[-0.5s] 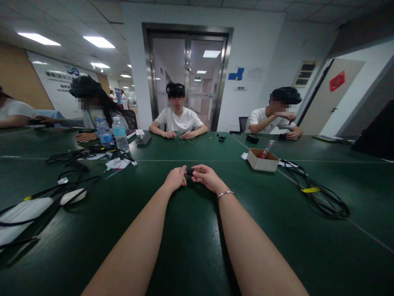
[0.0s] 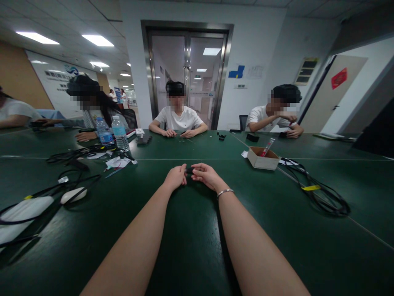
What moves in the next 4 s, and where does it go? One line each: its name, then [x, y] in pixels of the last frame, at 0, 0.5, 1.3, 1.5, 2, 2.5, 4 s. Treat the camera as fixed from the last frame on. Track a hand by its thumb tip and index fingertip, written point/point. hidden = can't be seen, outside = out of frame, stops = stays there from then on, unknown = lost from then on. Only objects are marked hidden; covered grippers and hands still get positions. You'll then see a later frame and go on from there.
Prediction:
left hand: [186, 164]/[187, 176] [186, 168]/[187, 168] [184, 167]/[186, 166] [185, 166]/[186, 164] [184, 167]/[187, 166] stops

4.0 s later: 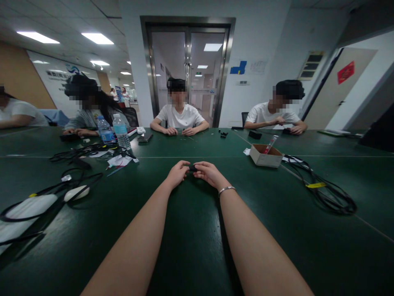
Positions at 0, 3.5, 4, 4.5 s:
coiled black cable with yellow tag: [39, 200] hidden hidden [85, 182]

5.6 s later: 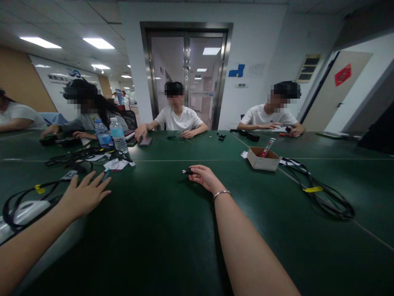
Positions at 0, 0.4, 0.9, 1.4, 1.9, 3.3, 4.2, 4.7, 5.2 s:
left hand: [108, 189]/[111, 180] [185, 159]/[186, 161] [185, 164]/[188, 165] stops

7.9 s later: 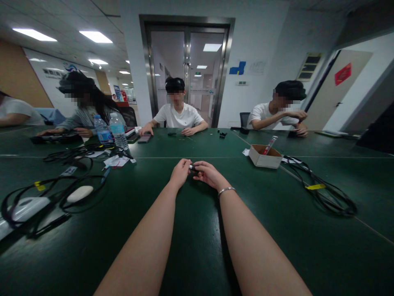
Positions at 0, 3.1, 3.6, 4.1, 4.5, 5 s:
small black USB device: [193, 169] [186, 171] [187, 170] [185, 168] [188, 166] [188, 166]
right hand: [194, 168]/[195, 165] [184, 178]/[182, 172] [183, 176]/[183, 172] [182, 174]/[182, 170] [186, 172]/[186, 169] [190, 167]/[190, 164]

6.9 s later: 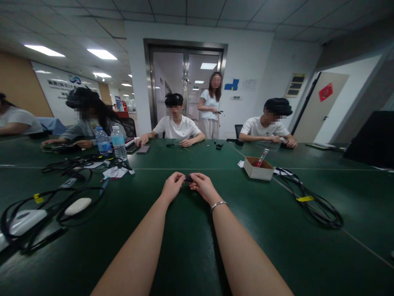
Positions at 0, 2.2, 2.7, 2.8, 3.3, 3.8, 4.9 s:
left hand: [184, 176]/[185, 178] [195, 165]/[198, 161] [186, 176]/[187, 175] stops

